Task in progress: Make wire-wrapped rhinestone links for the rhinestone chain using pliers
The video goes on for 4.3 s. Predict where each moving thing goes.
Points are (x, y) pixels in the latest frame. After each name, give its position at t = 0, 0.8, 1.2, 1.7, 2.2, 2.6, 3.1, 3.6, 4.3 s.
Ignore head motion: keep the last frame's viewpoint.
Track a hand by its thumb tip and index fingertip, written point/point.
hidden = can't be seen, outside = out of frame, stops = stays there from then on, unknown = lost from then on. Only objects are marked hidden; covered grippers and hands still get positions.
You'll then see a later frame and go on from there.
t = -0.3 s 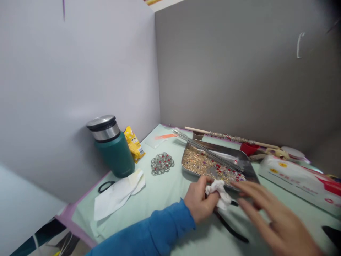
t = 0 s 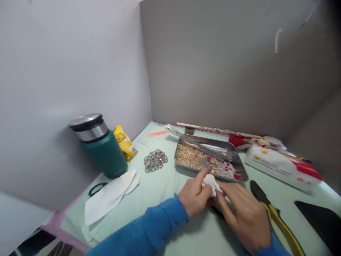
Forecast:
crumpled white tissue: (211, 184) (213, 180) (216, 188) (236, 188) (239, 190) (242, 191) (245, 192) stops
red and white tissue pack: (282, 168) (282, 168) (282, 168) (282, 168) (282, 168) (282, 168) (277, 163) (292, 162) (294, 166)
left hand: (211, 186)/(211, 169) (217, 186)/(219, 171) (212, 188)/(218, 182) (206, 184)/(212, 185) (208, 188)/(215, 189) stops
right hand: (218, 192)/(214, 181) (217, 197)/(216, 195) (222, 195)/(217, 193) (244, 198)/(241, 199) (222, 180)/(218, 177) (221, 175)/(218, 172) (275, 170)/(271, 158) (267, 157)/(264, 149) (202, 154)/(204, 151)

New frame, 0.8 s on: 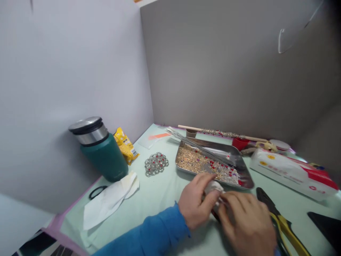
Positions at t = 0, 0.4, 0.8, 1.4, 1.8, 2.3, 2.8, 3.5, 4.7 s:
crumpled white tissue: (214, 188) (218, 197) (242, 197) (245, 199) (248, 200) (252, 202) stops
red and white tissue pack: (293, 176) (293, 176) (293, 176) (293, 176) (293, 176) (285, 169) (302, 169) (304, 174) (304, 174)
left hand: (219, 194)/(221, 178) (214, 195)/(221, 189) (208, 191)/(215, 191) (210, 195)/(217, 197) (211, 194)/(217, 197) (212, 194)/(217, 198) (210, 194)/(217, 198) (209, 195)/(216, 198) (204, 190)/(211, 184)
right hand: (220, 205)/(219, 203) (225, 203)/(220, 201) (249, 207)/(247, 208) (225, 187)/(221, 184) (224, 182)/(221, 178) (284, 176)/(279, 163) (274, 162)/(270, 154) (204, 158)/(206, 155) (205, 157)/(206, 154)

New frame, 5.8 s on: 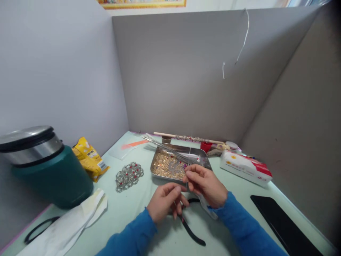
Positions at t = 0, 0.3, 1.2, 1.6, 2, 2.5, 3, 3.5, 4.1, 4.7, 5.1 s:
single thin silver wire: (189, 161) (191, 159) (184, 213) (187, 216) (180, 207) (168, 167) (173, 165) (177, 168) (175, 182) hidden hidden
left hand: (183, 187)/(187, 192) (190, 198)/(190, 201) (168, 173)/(171, 175) (171, 177)/(173, 179) (174, 179)/(175, 181) (176, 183)/(180, 184) (179, 185)/(180, 184) (179, 187)/(180, 190) (177, 182)/(180, 182) (168, 174)/(173, 175) (163, 171)/(167, 168)
right hand: (186, 172)/(186, 173) (187, 171)/(187, 172) (178, 190)/(173, 186) (177, 194)/(173, 193) (178, 196)/(171, 198) (177, 190)/(180, 199) (177, 189)/(179, 199) (175, 194)/(176, 204) (172, 203)/(173, 215) (162, 208)/(166, 226) (160, 206)/(160, 221)

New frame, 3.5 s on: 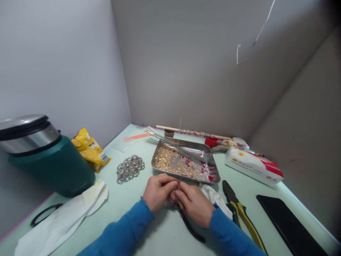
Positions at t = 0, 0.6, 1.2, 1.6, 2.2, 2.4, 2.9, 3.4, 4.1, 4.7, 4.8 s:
single thin silver wire: (179, 164) (176, 177) hidden hidden hidden hidden (165, 166) (168, 173) (168, 177) (166, 164) (167, 164)
left hand: (179, 182)/(181, 186) (178, 177)/(181, 177) (168, 169)/(174, 170) (164, 166)/(168, 163) (165, 166)/(169, 163) (166, 167)/(169, 164) (171, 171)/(171, 169) (165, 165)/(167, 163) (167, 168)/(169, 168) (170, 172)/(173, 172) (170, 171)/(173, 173)
right hand: (176, 190)/(176, 199) (172, 198)/(173, 210) (162, 203)/(165, 221) (159, 200)/(159, 215) (157, 201)/(157, 215) (160, 198)/(161, 206) (176, 179)/(179, 182) (177, 179)/(177, 181) (172, 188)/(175, 190) (169, 195)/(172, 201) (167, 195)/(171, 201)

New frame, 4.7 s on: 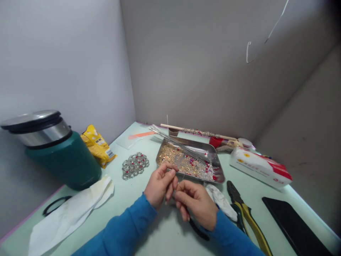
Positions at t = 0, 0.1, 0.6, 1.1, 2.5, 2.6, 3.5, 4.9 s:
single thin silver wire: (172, 162) (172, 162) (175, 161) (177, 163) (172, 157) (174, 157) (170, 158) (176, 172)
left hand: (176, 170)/(178, 170) (176, 169)/(178, 170) (177, 169)/(178, 171) (180, 172)/(179, 176) (181, 174)/(183, 176) (182, 175)/(184, 177) (181, 175)/(181, 178) (176, 169)/(180, 171)
right hand: (174, 192)/(177, 198) (172, 192)/(176, 198) (175, 187)/(177, 201) (172, 194)/(173, 207) (177, 188)/(177, 196) (177, 188)/(176, 197) (177, 188)/(175, 198) (167, 207)/(167, 216)

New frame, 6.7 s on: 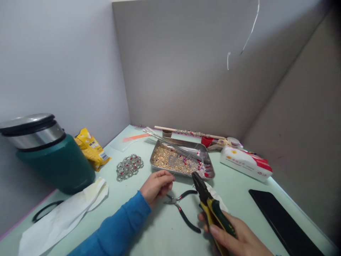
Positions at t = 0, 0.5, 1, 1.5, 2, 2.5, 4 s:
large yellow and green pliers: (211, 199) (196, 196) (192, 197) (191, 197) (190, 199) (190, 198) (200, 206)
single thin silver wire: (174, 178) (176, 180) (178, 182) (177, 184) (178, 186) (178, 187) hidden
left hand: (175, 177)/(173, 180) (179, 178)/(175, 183) (180, 181)/(178, 186) (178, 183)/(178, 188) (179, 186)/(178, 193) stops

